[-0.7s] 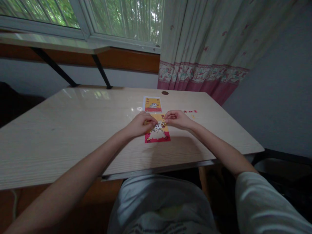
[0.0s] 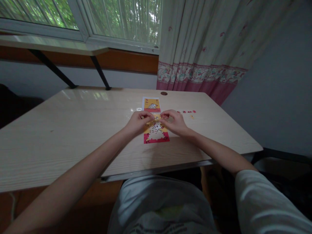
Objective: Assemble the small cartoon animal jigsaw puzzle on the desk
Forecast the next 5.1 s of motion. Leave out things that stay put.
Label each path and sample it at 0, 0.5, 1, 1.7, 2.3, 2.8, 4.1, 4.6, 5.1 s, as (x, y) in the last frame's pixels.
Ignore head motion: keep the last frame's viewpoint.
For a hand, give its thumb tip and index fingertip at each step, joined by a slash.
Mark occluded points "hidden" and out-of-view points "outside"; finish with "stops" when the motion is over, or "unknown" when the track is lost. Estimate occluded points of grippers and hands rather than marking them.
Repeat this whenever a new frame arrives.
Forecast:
yellow puzzle piece: (157, 119) (156, 120) (151, 128) (151, 128) hidden hidden hidden hidden hidden
yellow puzzle piece: (192, 116) (192, 116) (192, 116) (192, 116) (192, 116) (192, 116) (185, 118) stops
left hand: (154, 118)/(153, 119) (149, 116)/(150, 118) (151, 126)/(148, 118) (150, 127)/(148, 119) (150, 126)/(147, 119) (150, 125)/(148, 119) (145, 120)/(144, 119) stops
right hand: (159, 121)/(160, 116) (156, 123)/(156, 120) (152, 130)/(152, 127) (154, 128)/(153, 129) (164, 122)/(162, 121) (164, 122)/(162, 121) (186, 118)/(188, 119) (179, 116)/(177, 116) (186, 117)/(188, 116)

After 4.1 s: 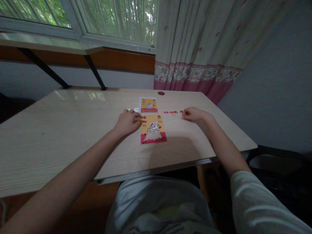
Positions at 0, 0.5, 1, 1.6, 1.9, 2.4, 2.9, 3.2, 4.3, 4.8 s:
yellow puzzle piece: (182, 118) (182, 118) (182, 117) (181, 119) (181, 119) (158, 118) (155, 118) (155, 119) (152, 123) hidden
left hand: (141, 120)/(141, 119) (142, 120)/(141, 120) (141, 120)/(141, 120) (141, 120)/(141, 120) (141, 120)/(141, 120) (153, 125)/(153, 124) (153, 119)/(153, 122) (152, 118)/(152, 121) (147, 124)/(149, 125) (145, 124)/(149, 124)
right hand: (183, 118)/(185, 119) (176, 116)/(174, 116) (183, 116)/(185, 116) (182, 120)/(182, 119) (181, 121)/(183, 119) (158, 120)/(157, 118) (156, 117)/(156, 117) (158, 117)/(157, 117) (155, 123)/(155, 124) (165, 116)/(162, 116)

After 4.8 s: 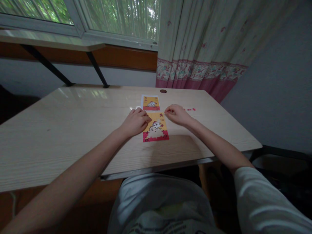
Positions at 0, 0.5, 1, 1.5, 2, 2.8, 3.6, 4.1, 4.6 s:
yellow puzzle piece: hidden (175, 117) (173, 119) (161, 120) (157, 116) (159, 120) (159, 121) (159, 121) hidden
left hand: (147, 122)/(151, 122) (145, 121)/(148, 119) (146, 121)/(149, 120) (156, 122)/(157, 123) (153, 117)/(153, 119) (151, 121)/(155, 120) stops
right hand: (167, 114)/(164, 115) (177, 117)/(177, 116) (173, 120)/(176, 119) (161, 123)/(164, 120) (158, 119)/(158, 115) (161, 122)/(161, 120) stops

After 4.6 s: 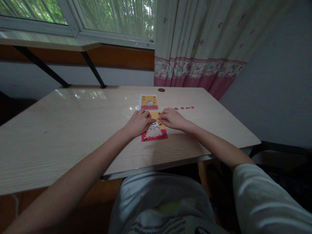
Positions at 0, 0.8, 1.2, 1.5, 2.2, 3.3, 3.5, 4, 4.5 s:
left hand: (151, 122)/(156, 121) (145, 125)/(147, 121) (146, 122)/(148, 119) (145, 122)/(148, 119) (145, 127)/(147, 119) stops
right hand: (160, 121)/(159, 120) (161, 123)/(157, 122) (161, 121)/(157, 120) (167, 115)/(163, 114) (195, 105)/(192, 105) (183, 108)/(181, 108) stops

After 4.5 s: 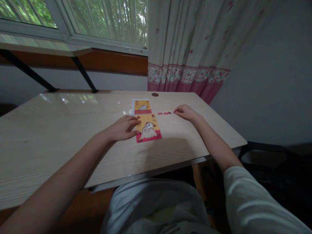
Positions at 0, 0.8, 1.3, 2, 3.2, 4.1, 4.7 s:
red puzzle piece with black and white markings: (175, 112) (175, 112) (175, 112) (175, 112) (155, 118) (147, 124) (147, 124)
left hand: (139, 132)/(141, 123) (139, 132)/(140, 124) (139, 132)/(140, 124) (139, 132)/(140, 124) (142, 125)/(144, 125) (145, 124)/(145, 124) (143, 121)/(144, 123)
right hand: (176, 113)/(174, 113) (186, 111)/(185, 111) (186, 112)/(186, 112) (181, 111)/(180, 111) (156, 119)/(154, 117) (149, 126)/(146, 120) (150, 125)/(150, 125)

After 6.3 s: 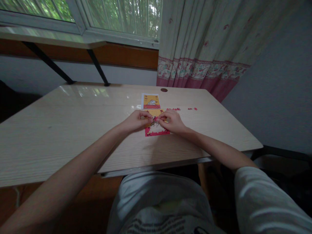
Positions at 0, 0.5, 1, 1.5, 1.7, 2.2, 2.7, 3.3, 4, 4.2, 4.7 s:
red puzzle piece with black and white markings: (155, 120) (155, 121) (156, 122) (153, 127) (153, 127) (152, 127) (153, 128) hidden hidden hidden hidden
left hand: (153, 121)/(153, 122) (150, 121)/(152, 124) (150, 116)/(151, 118) stops
right hand: (157, 120)/(158, 121) (156, 122)/(155, 119) (157, 123)/(156, 120) (155, 128)/(155, 127) (156, 128)/(155, 127) (155, 129)/(154, 127) (156, 129)/(154, 129) (160, 122)/(159, 123) (168, 118)/(167, 119) (169, 117)/(168, 118) (194, 104)/(192, 105)

